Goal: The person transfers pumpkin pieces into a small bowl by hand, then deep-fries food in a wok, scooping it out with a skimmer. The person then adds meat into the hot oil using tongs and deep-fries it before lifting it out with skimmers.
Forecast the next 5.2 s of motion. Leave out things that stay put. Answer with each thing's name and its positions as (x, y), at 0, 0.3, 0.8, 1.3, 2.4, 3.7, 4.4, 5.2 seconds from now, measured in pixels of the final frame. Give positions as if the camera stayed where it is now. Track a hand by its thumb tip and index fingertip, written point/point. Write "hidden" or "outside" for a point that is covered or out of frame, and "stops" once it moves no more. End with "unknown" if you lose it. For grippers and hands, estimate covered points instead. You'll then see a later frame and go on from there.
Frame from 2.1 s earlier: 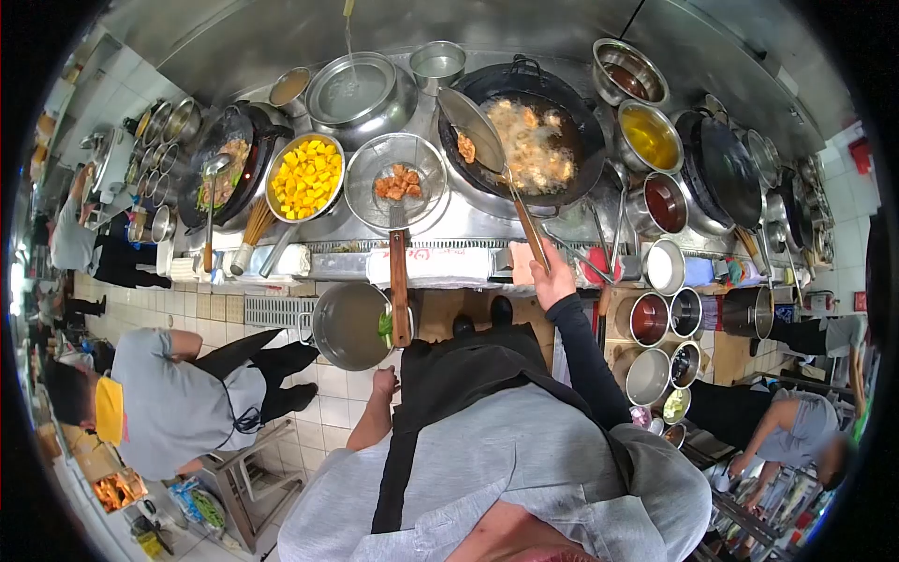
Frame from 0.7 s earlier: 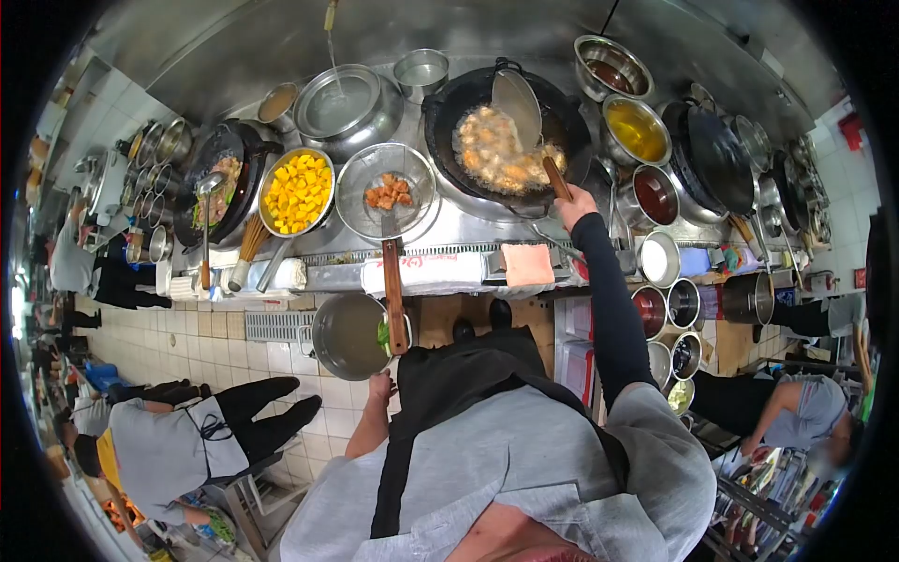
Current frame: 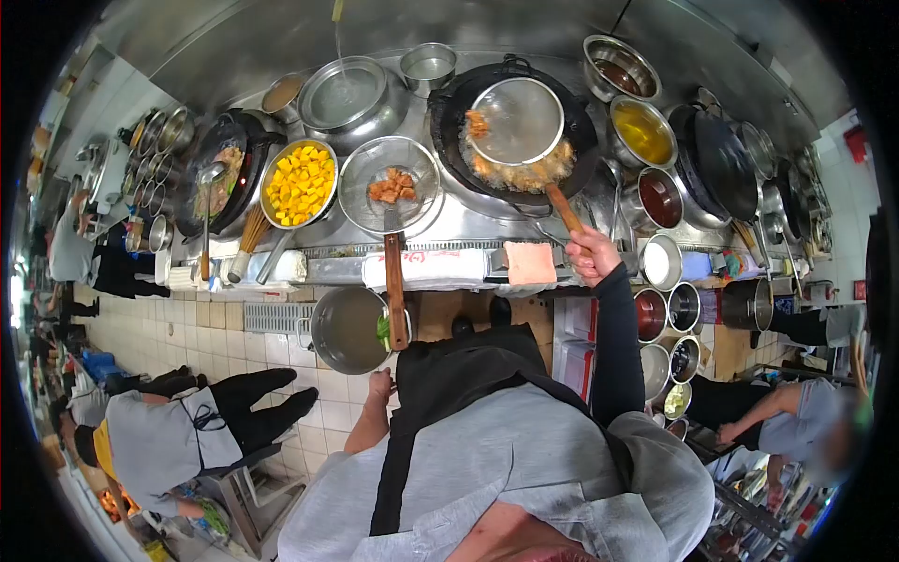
fine-mesh skimmer with light wooden handle: (515, 121) (446, 113) (588, 132) (523, 152) (550, 122) (479, 132) (465, 119) (541, 141)
right hand: (577, 234)/(576, 231) (526, 240)/(527, 215) (597, 241)/(602, 230) (591, 241)/(589, 238) (591, 229)/(597, 212) (559, 230)/(561, 208) (512, 251)/(510, 232) (575, 233)/(578, 232)

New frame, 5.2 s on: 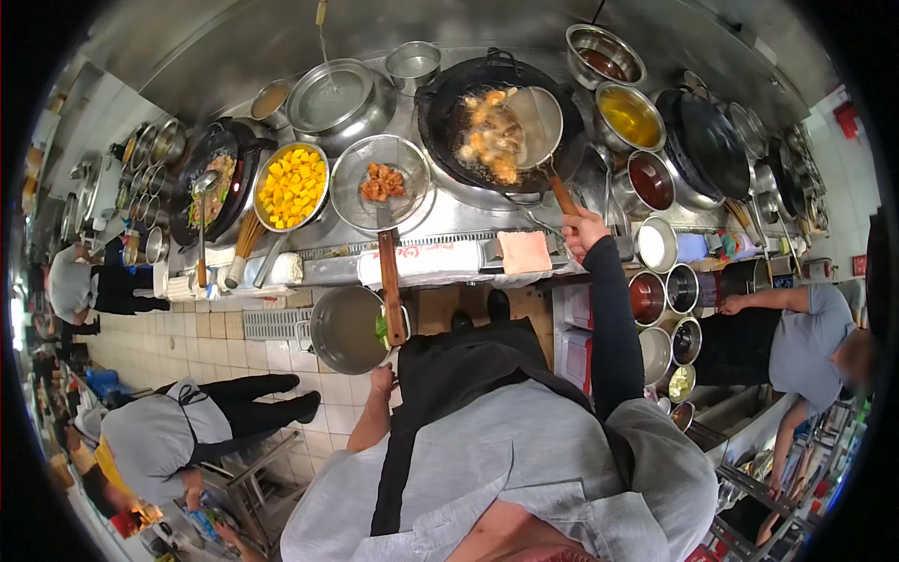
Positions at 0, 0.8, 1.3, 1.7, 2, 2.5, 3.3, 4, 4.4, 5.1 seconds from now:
fine-mesh skimmer with light wooden handle: (527, 128) (496, 115) (478, 108) (465, 101) (401, 92) (385, 69) (383, 140) (375, 184) (537, 189) (651, 548)
large wire strainer with dark wooden handle: (379, 183) (379, 183) (379, 183) (379, 183) (379, 183) (386, 177) (374, 195) (375, 201) (380, 181) (380, 181)
batch of reddish-brown fried meat chunks: (382, 183) (382, 183) (382, 183) (382, 183) (382, 183) (389, 174) (371, 197) (373, 176) (522, 170) (655, 536)
left hand: (391, 364)/(393, 367) (391, 357)/(392, 362) (394, 367)/(397, 373) (388, 363)/(390, 369) (389, 357)/(392, 361) (376, 317)/(393, 316) (378, 322)/(382, 323) (366, 314)/(369, 319) (378, 280)/(373, 277) (553, 357)/(552, 354)
right hand: (566, 217)/(569, 216) (563, 224)/(560, 209) (539, 229)/(542, 208) (531, 216)/(529, 197) (494, 200)/(497, 170) (460, 176)/(462, 153) (487, 261)/(486, 232) (435, 309)/(431, 304) (523, 364)/(522, 338) (545, 553)/(555, 552)

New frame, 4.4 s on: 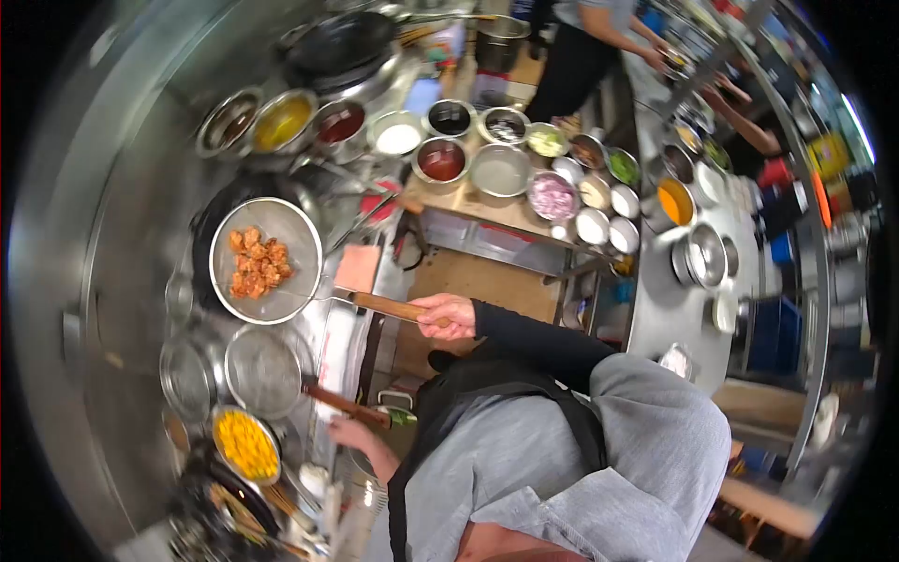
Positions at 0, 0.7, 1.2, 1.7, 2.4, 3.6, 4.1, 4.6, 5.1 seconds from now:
fine-mesh skimmer with light wooden handle: (265, 260) (712, 214) (756, 278) (453, 165) (247, 191) (233, 190) (236, 244) (230, 253) (216, 255)
batch of reddish-brown fried meat chunks: (257, 263) (702, 204) (706, 255) (706, 255) hidden hidden hidden hidden hidden
batch of pale fried meatballs: hidden hidden hidden hidden hidden hidden (232, 275) (225, 283) (206, 283)
left hand: (334, 410)/(334, 412) (440, 281)/(441, 280) (433, 281)/(433, 280) (384, 342)/(389, 342) (329, 437)/(341, 430) (336, 463)/(345, 454) (337, 451)/(347, 444) (339, 448)/(348, 441) (347, 452)/(355, 444)
right hand: (421, 319)/(403, 309) (672, 336)/(677, 323) (681, 340)/(688, 339) (524, 317)/(513, 304) (328, 210)/(332, 212) (333, 198)/(328, 198) (332, 222)/(328, 214) (309, 220)/(312, 220) (292, 221)/(292, 230)

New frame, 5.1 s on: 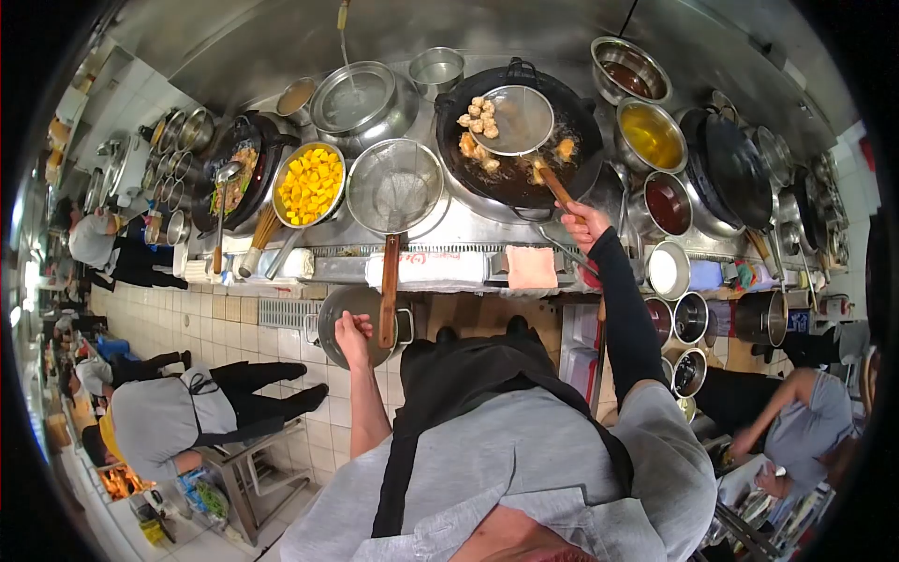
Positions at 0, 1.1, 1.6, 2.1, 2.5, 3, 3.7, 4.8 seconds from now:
fine-mesh skimmer with light wooden handle: (511, 119) (517, 105) (520, 104) (503, 138) (523, 134) (466, 126) (588, 120) (529, 139)
batch of pale fried meatballs: (479, 118) (391, 190) stops
left hand: (345, 312)/(355, 318) (386, 312)/(393, 315) stops
right hand: (572, 203)/(561, 204) (547, 233)/(553, 218) (579, 210)/(580, 206) (559, 253)/(563, 239) (554, 244)/(554, 242) (531, 247)/(531, 246) (594, 233)/(601, 223) (590, 248)/(594, 234)

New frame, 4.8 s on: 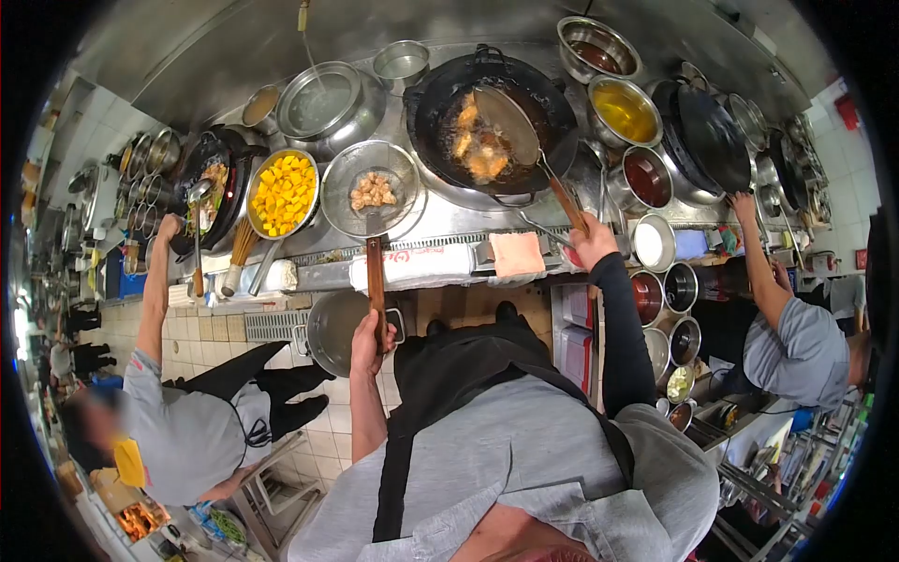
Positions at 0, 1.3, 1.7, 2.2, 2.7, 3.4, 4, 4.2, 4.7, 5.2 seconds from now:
fine-mesh skimmer with light wooden handle: (504, 125) (498, 129) (422, 118) (336, 102) (363, 195) (360, 215) (464, 181) (624, 296) outside outside
large wire strainer with dark wooden handle: (369, 188) (368, 188) (367, 191) (360, 200) (359, 211) (340, 231) (375, 202) (372, 187) stops
batch of pale fried meatballs: (371, 191) (371, 190) (369, 192) (358, 204) (357, 215) (356, 208) (441, 166) (598, 257) (637, 551) (603, 553)
left hand: (373, 311)/(384, 317) (374, 311)/(386, 317) (375, 311)/(385, 317) (364, 304)/(375, 310) (357, 320)/(365, 331) (337, 353)/(342, 355) (383, 301)/(395, 318) (374, 283)/(368, 280) (547, 361)/(543, 357) (551, 409)/(546, 408)
right hand: (576, 230)/(579, 215) (553, 224)/(545, 223) (516, 234)/(510, 222) (413, 170)/(418, 160) (440, 291)/(443, 274) (424, 319)/(416, 318) (488, 357)/(473, 346) (549, 438)/(543, 423) (529, 561)/(532, 559) (527, 558)/(529, 560)

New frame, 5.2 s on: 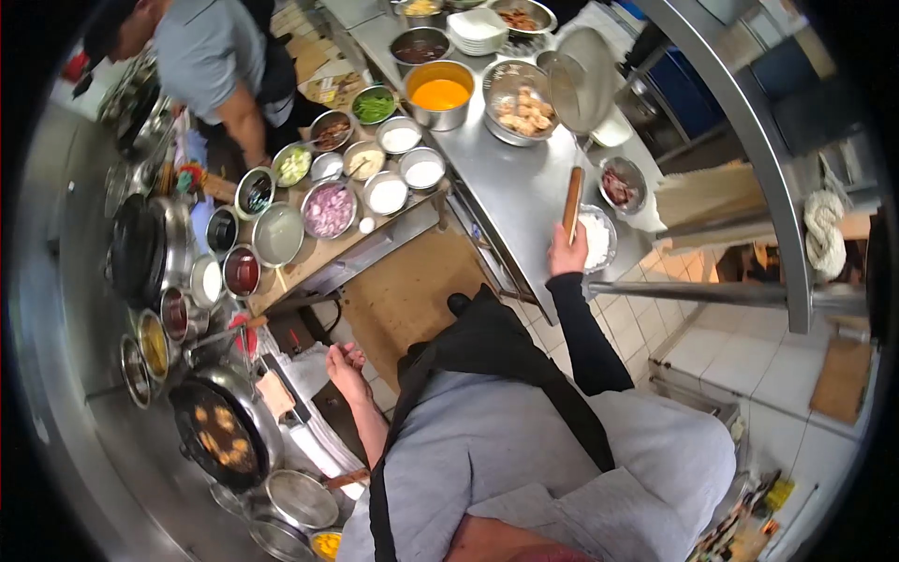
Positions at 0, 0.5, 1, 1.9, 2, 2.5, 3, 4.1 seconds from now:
fine-mesh skimmer with light wooden handle: (583, 80) (235, 282) (168, 428) (187, 456) (190, 453) (177, 441) (179, 420) (155, 419)
large wire strainer with dark wooden handle: (301, 499) (301, 499) (301, 499) (285, 502) (282, 513) (202, 471) (201, 457) (230, 435)
batch of golden fried chicken wings: (222, 436) (222, 436) (222, 436) (222, 436) (222, 436) (222, 436) (222, 436) (234, 449)
left hand: (332, 346)/(340, 344) (302, 433)/(308, 426) (350, 507)/(352, 503) (313, 483)/(312, 482) (309, 488)/(309, 488) (254, 498)/(241, 504) (251, 491)/(235, 495) (291, 456)/(264, 465)
right hand: (559, 226)/(565, 217) (378, 342)/(370, 338) (220, 394)/(214, 388) (196, 399)/(198, 398) (202, 393)/(205, 392) (200, 387)/(204, 386) (212, 371)/(209, 371) (186, 372)/(183, 369)

